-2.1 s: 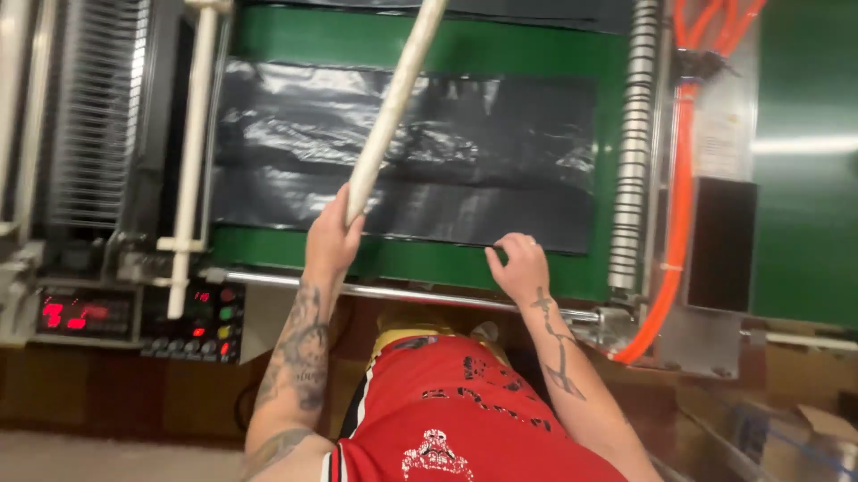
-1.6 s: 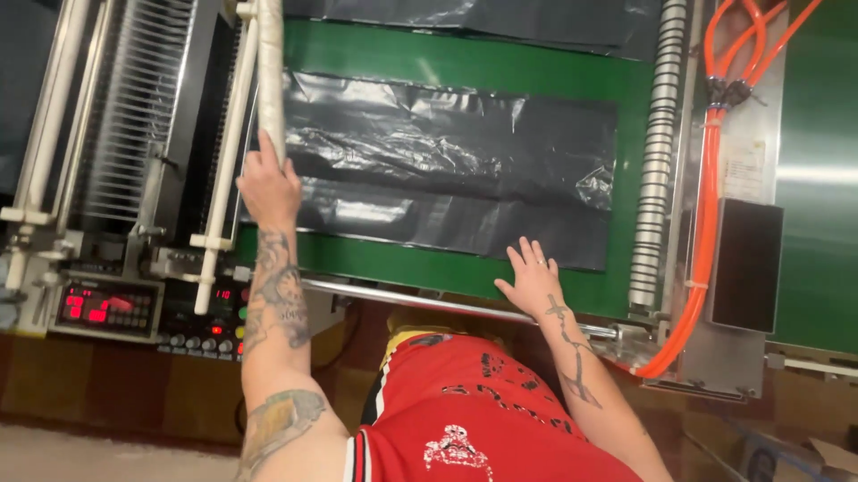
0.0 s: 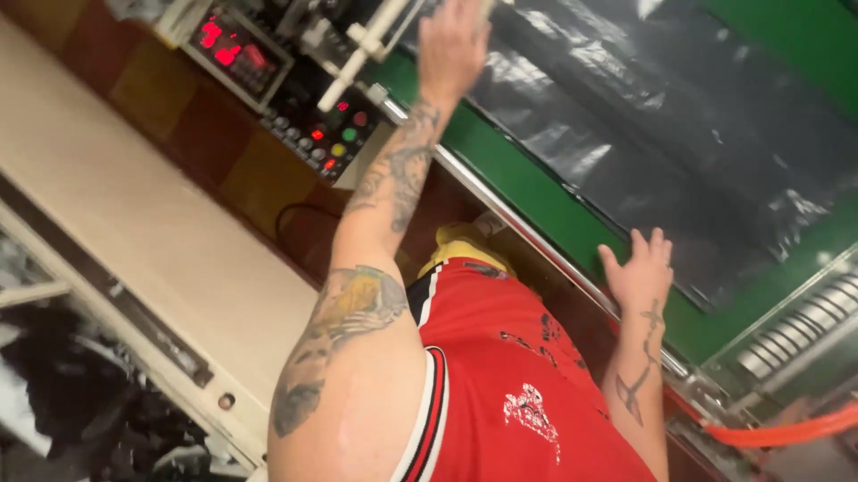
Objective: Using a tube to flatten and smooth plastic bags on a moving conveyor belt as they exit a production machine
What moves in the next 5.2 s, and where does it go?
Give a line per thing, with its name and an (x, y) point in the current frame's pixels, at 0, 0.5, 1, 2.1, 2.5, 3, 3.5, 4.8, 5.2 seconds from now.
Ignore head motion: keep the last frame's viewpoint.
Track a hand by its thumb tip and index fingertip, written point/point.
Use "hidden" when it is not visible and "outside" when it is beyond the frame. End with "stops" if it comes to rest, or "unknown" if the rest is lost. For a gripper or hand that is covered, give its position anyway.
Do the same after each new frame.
long white wrapped tube: (480, 11) (671, 34) (664, 99) outside (795, 139) (524, 46) outside (506, 92) (509, 93)
left hand: (488, 29)/(478, 3) (682, 37)/(682, 7) (734, 36)/outside (623, 18)/outside (811, 153)/(814, 121) (484, 116)/(485, 75) outside (493, 145)/(482, 112) (495, 146)/(484, 113)
right hand: (603, 251)/(635, 234) (598, 258)/(629, 243) (617, 244)/(647, 245) (608, 246)/(635, 243) (595, 268)/(630, 253) (589, 226)/(625, 209) (581, 240)/(616, 224) (585, 256)/(590, 283) (590, 259)/(591, 282)

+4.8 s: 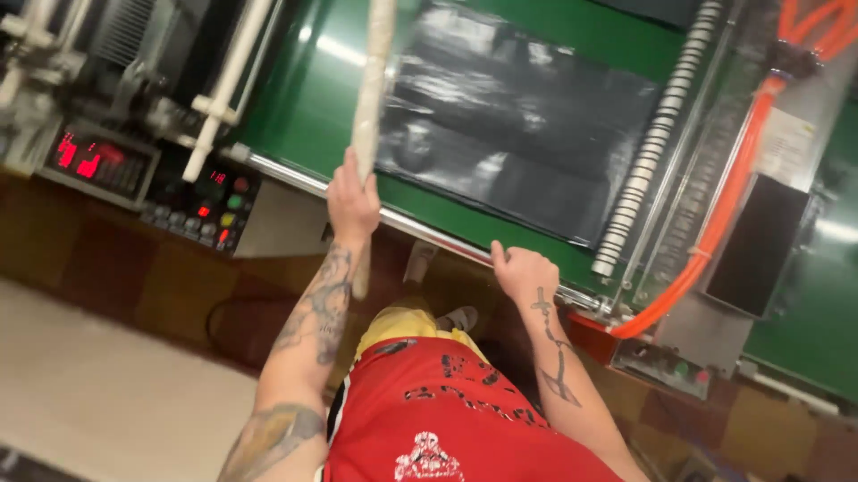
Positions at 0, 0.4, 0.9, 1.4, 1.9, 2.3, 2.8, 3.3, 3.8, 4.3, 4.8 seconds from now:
long white wrapped tube: (366, 127) (369, 128) (310, 18) (518, 31) (543, 80) (373, 100) (348, 93) outside (585, 79) (455, 88) (303, 19)
left hand: (372, 176)/(351, 150) (374, 176)/(353, 151) (329, 82)/(302, 46) (516, 61)/(505, 36) (551, 79)/(550, 67) (350, 173)/(340, 140) (341, 161)/(321, 129) (313, 37)/outside (580, 107)/(577, 78) (438, 130)/(435, 94) (312, 92)/(288, 54)
right hand: (490, 247)/(507, 271) (495, 248)/(508, 270) (497, 253)/(510, 276) (495, 258)/(511, 285) (491, 260)/(508, 283) (496, 226)/(523, 204) (496, 228)/(523, 204) (493, 218)/(527, 199) (496, 230)/(524, 212) (507, 205)/(518, 204) (490, 222)/(516, 202)

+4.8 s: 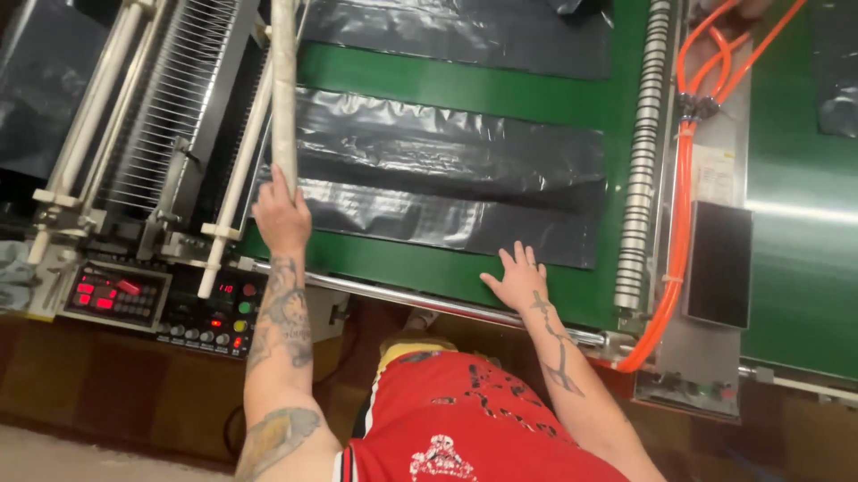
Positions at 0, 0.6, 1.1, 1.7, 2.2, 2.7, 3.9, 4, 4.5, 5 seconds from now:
long white wrapped tube: (284, 134) (491, 114) (437, 149) (263, 151) (455, 176) (469, 210) (494, 120) (547, 131) (427, 171) (296, 130)
left hand: (300, 190)/(275, 164) (497, 131)/(485, 110) (435, 152)/(434, 137) (273, 157)/(248, 129) (401, 119)/(386, 103) (476, 158)/(473, 136) (498, 134)/(487, 114) (550, 135)/(544, 122) (426, 186)/(418, 160) (308, 171)/(284, 143)
right hand: (482, 273)/(502, 250) (486, 281)/(504, 262) (484, 273)/(472, 281) (474, 271)/(459, 277) (487, 258)/(474, 267) (523, 350)/(507, 339) (495, 280)/(526, 256) (490, 280)/(522, 263) (485, 267)/(497, 264) (499, 255)/(529, 244)

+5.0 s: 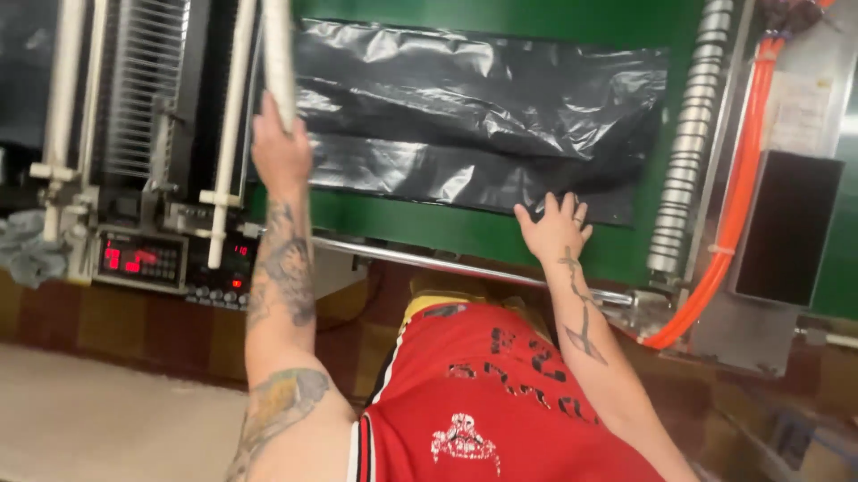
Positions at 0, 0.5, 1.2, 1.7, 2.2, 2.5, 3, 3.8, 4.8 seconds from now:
long white wrapped tube: (280, 78) (426, 36) (391, 93) (264, 72) (491, 44) (574, 88) (343, 138) (389, 14) (328, 146)
left hand: (300, 125)/(269, 95) (440, 56)/(424, 38) (391, 131)/(378, 100) (282, 119)/(253, 87) (468, 75)/(478, 70) (589, 42)/(592, 25) (346, 202)/(327, 175) (401, 41)/(383, 8) (335, 195)/(314, 170)
right hand: (516, 209)/(550, 195) (516, 229)/(549, 206) (583, 202)/(560, 222) (512, 213)/(545, 192) (525, 221)/(549, 196) (521, 238)/(545, 213) (511, 167)/(551, 145) (517, 211)/(559, 190) (567, 184)/(587, 177)

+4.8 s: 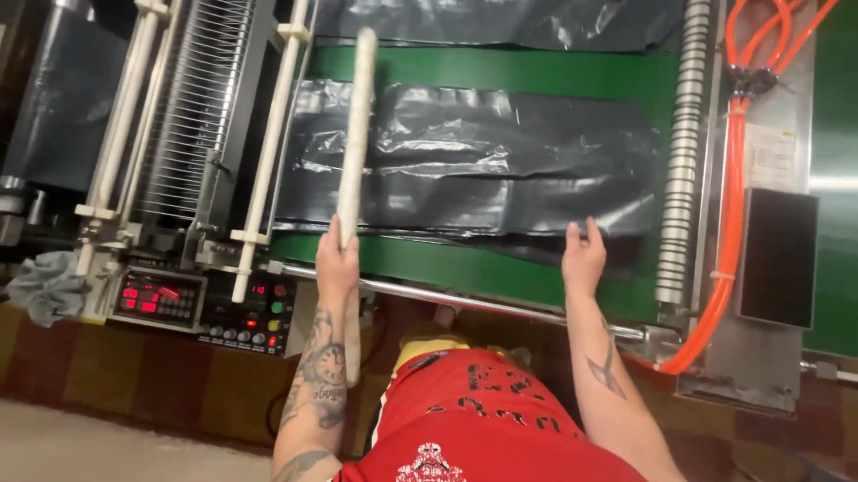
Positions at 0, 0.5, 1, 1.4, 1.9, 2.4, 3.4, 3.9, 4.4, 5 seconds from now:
long white wrapped tube: (350, 194) (332, 63) (592, 115) (438, 150) (312, 158) (440, 82) (268, 91) (309, 156) (359, 160) (377, 166)
left hand: (354, 239)/(336, 216) (344, 104)/(326, 74) (600, 93)/(593, 77) (438, 172)/(430, 142) (323, 220)/(298, 195) (449, 108)/(436, 83) (302, 120)/(251, 87) (325, 194)/(298, 172) (355, 241)/(337, 215) (359, 242)/(345, 213)
right hand: (572, 228)/(590, 222) (536, 287)/(556, 280) (542, 293)/(547, 299) (529, 268)/(549, 262) (520, 238)/(542, 222) (531, 284)/(541, 286) (512, 282)/(525, 285) (509, 296)/(533, 312) (529, 295)/(541, 312) (535, 290)/(544, 304)

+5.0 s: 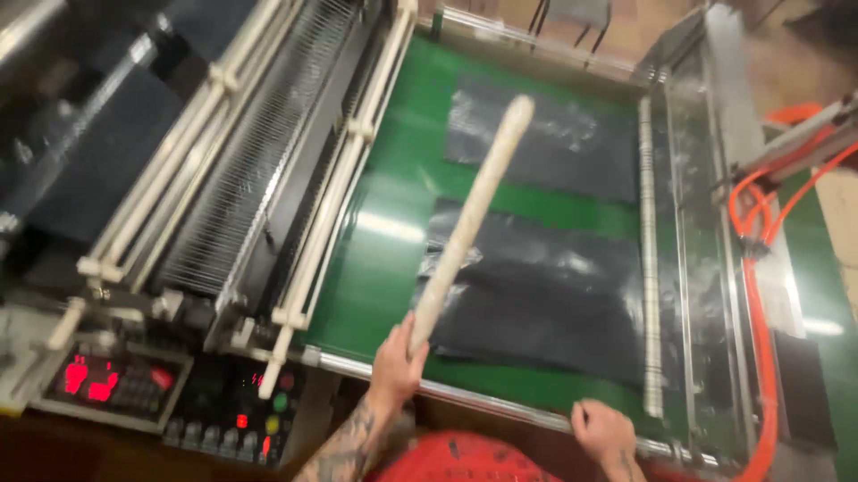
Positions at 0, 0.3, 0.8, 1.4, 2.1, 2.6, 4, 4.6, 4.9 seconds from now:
long white wrapped tube: (449, 268) (447, 260) (397, 204) (527, 243) (465, 306) (458, 282) (562, 280) (367, 269) (346, 218)
left hand: (421, 341)/(408, 309) (422, 347)/(409, 315) (393, 256)/(378, 227) (532, 244)/(524, 225) (447, 373)/(439, 344) (441, 359)/(429, 331) (577, 256)/(576, 242) (374, 315)/(357, 293) (353, 276)/(338, 251)
right hand: (575, 403)/(582, 418) (579, 409)/(587, 425) (578, 407)/(585, 427) (564, 403)/(573, 416) (553, 405)/(562, 414) (533, 377)/(549, 350) (542, 382)/(549, 369) (523, 389)/(536, 355) (522, 387)/(535, 352)

